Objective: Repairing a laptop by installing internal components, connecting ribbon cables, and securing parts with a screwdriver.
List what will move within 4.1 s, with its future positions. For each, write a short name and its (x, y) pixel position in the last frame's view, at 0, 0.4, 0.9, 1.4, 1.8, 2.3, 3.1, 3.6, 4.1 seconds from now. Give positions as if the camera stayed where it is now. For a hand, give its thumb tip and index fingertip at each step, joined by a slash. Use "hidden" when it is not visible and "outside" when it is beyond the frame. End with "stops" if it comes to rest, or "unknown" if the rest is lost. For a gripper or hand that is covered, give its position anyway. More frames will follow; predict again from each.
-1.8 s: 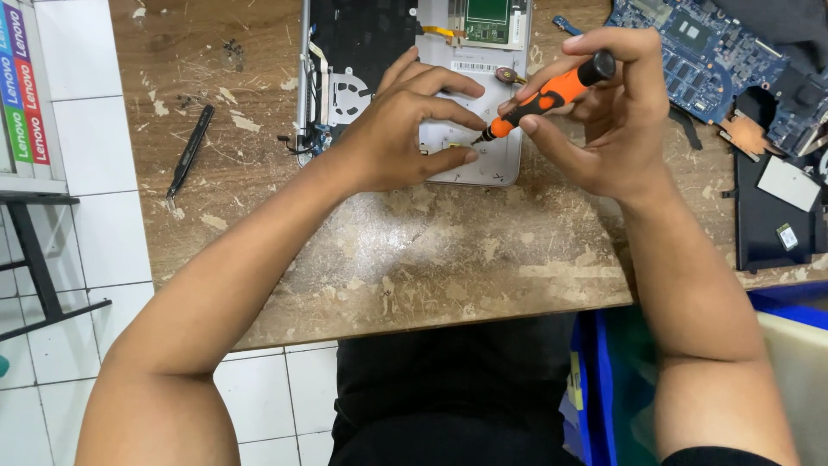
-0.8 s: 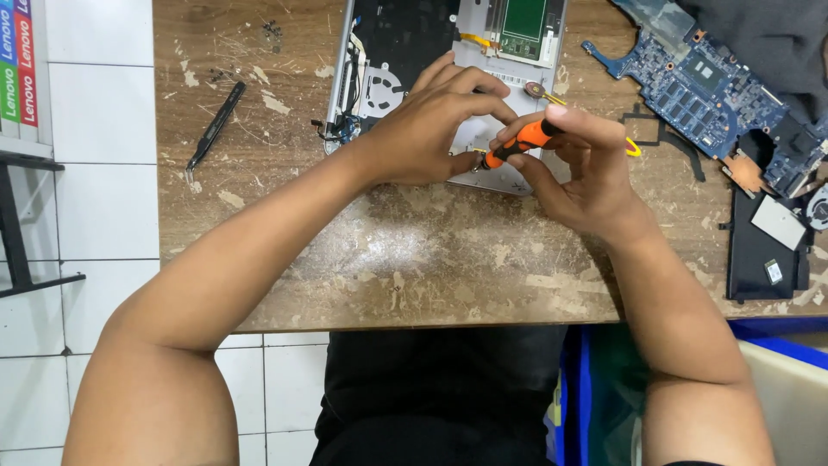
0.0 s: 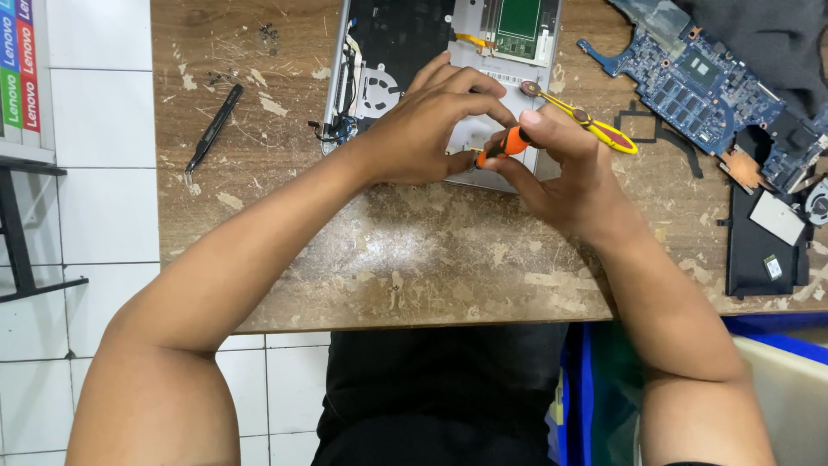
left hand: (487, 162)/(514, 127) (486, 162)/(512, 129) (482, 164)/(506, 131) (481, 165)/(506, 130) (481, 165)/(506, 127) (484, 165)/(512, 119) (478, 168)/(488, 147) (467, 170)/(470, 167) (467, 170)/(469, 167)
right hand: (491, 162)/(528, 125) (489, 166)/(529, 133) (491, 161)/(534, 113) (492, 165)/(525, 118) (490, 164)/(523, 118) (478, 165)/(511, 120) (481, 166)/(512, 118) (484, 170)/(518, 117) (494, 169)/(530, 116)

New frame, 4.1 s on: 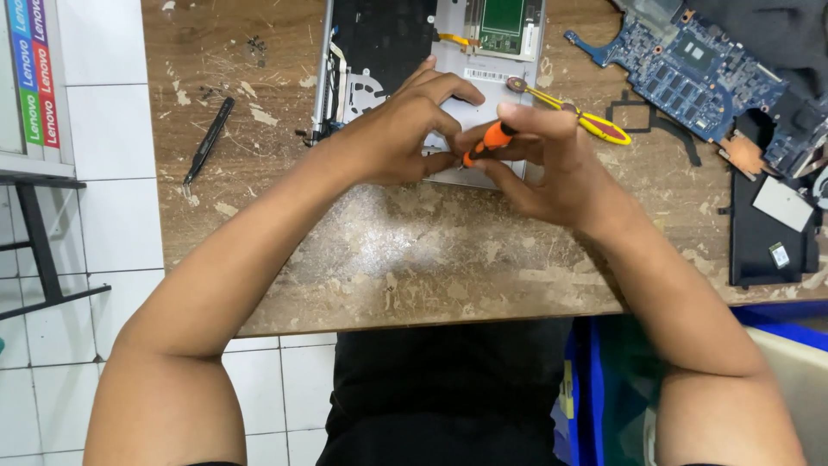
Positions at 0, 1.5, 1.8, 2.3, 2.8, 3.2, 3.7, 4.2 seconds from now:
orange and black screwdriver: (490, 140) (495, 131) (529, 115) (518, 115) (513, 121) (514, 118) (516, 119) (521, 146)
left hand: (456, 169)/(457, 166) (456, 165)/(456, 157) (453, 167)/(458, 153) (451, 165)/(453, 145) stops
right hand: (477, 168)/(503, 116) (468, 160)/(508, 103) (491, 134)/(565, 79) (484, 143)/(543, 78) (482, 148)/(537, 83) (480, 147)/(537, 83) (481, 145)/(541, 82) (494, 165)/(530, 109)

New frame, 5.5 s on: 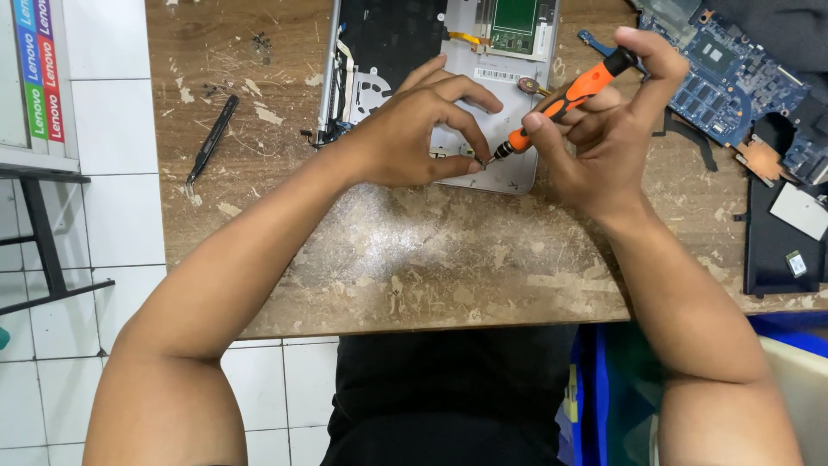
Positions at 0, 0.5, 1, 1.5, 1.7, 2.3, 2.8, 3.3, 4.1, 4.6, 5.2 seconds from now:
orange and black screwdriver: (564, 101) (560, 102) (569, 105) (571, 107) (570, 106) (552, 104) (558, 104) (538, 107) (525, 121) (520, 125) (506, 142)
open silver laptop chassis: (441, 52) (441, 52) (441, 52) (441, 52) (441, 52) (441, 52) (441, 52) (440, 47) (451, 62) stops
left hand: (480, 173)/(484, 166) (484, 174)/(481, 169) (484, 171)/(481, 168) (484, 171)/(485, 164) (483, 169)/(485, 163) (485, 167)/(488, 162) (486, 161)/(490, 157) (440, 131)/(499, 110) (477, 153)/(512, 118) (470, 151)/(508, 123) (475, 156)/(510, 118)
right hand: (531, 107)/(612, 53) (525, 109)/(606, 54) (528, 115)/(617, 58) (531, 120)/(622, 63) (531, 122)/(621, 62) (529, 133)/(602, 66) (522, 134)/(608, 67) (511, 133)/(586, 67) (504, 142)/(556, 89) (500, 146)/(545, 98) (502, 163)/(527, 135)

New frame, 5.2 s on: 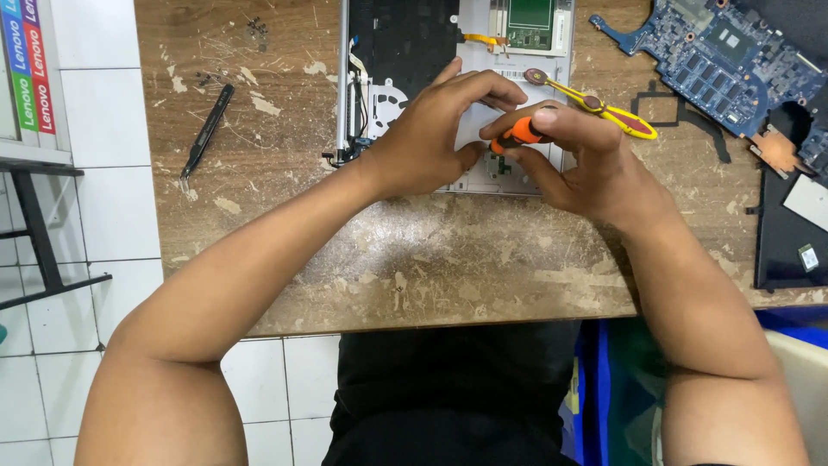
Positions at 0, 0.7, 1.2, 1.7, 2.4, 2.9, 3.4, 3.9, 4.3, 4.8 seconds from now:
orange and black screwdriver: (516, 133) (524, 127) (517, 132) (527, 119) (520, 127) (528, 116) (516, 117) (521, 115) (511, 112) (509, 120)
left hand: (481, 148)/(519, 108) (492, 191)/(508, 135) (490, 178)/(496, 136) (490, 174)/(484, 147) (489, 173)/(491, 140) (488, 173)/(485, 145) (491, 174)/(499, 134) (488, 172)/(507, 130) (490, 174)/(498, 134) (490, 173)/(492, 142)
right hand: (510, 155)/(540, 126) (517, 146)/(556, 101) (505, 147)/(545, 115) (500, 141)/(555, 101) (504, 146)/(543, 106) (495, 139)/(546, 95) (494, 142)/(534, 95) (502, 147)/(543, 97) (490, 145)/(528, 91) (488, 144)/(529, 97)

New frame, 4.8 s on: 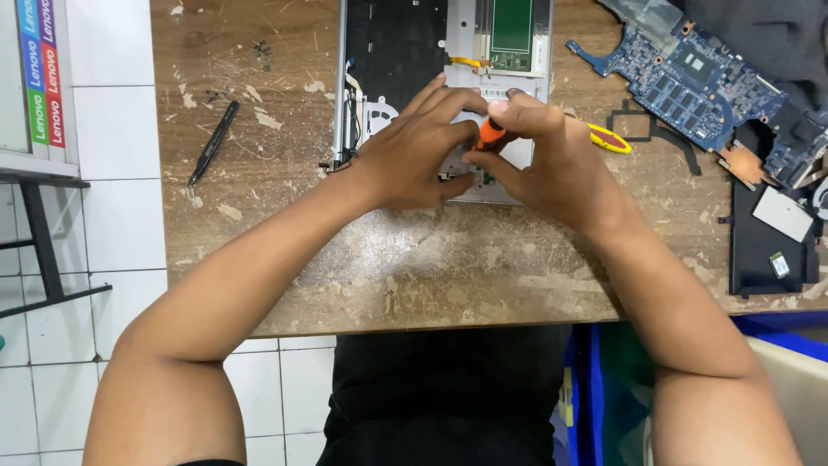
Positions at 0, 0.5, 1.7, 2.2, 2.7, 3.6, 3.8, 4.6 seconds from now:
orange and black screwdriver: (489, 133) (510, 128) (516, 135) (516, 135) (517, 135) (520, 136) stops
left hand: (475, 183)/(477, 154) (476, 184)/(469, 160) (477, 185)/(478, 159) (478, 182)/(477, 156) (478, 184)/(481, 160) (476, 189)/(490, 167) (476, 191)/(490, 171) (471, 186)/(481, 177)
right hand: (472, 156)/(504, 112) (486, 159)/(529, 110) (493, 157)/(541, 118) (494, 155)/(541, 115) (495, 154)/(544, 115) (495, 154)/(547, 115) (496, 153)/(549, 116) (500, 152)/(560, 110)

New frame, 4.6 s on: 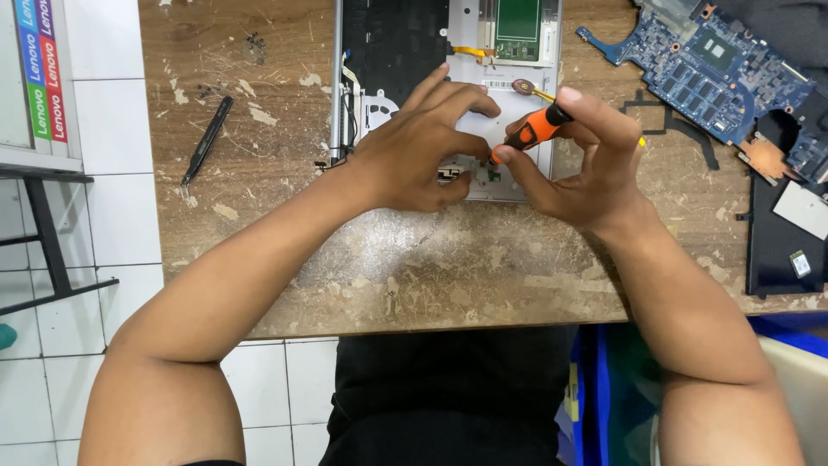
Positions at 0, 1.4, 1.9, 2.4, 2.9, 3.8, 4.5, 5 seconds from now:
left hand: (474, 183)/(484, 173) (470, 190)/(481, 189) (469, 193)/(483, 193) (471, 188)/(480, 187) (471, 173)/(478, 173) (471, 183)/(484, 173) (476, 167)/(479, 168) (473, 168)/(480, 166)
right hand: (504, 148)/(569, 104) (502, 154)/(569, 105) (512, 161)/(576, 124) (512, 161)/(579, 127) (508, 160)/(574, 124) (509, 160)/(573, 125) stops

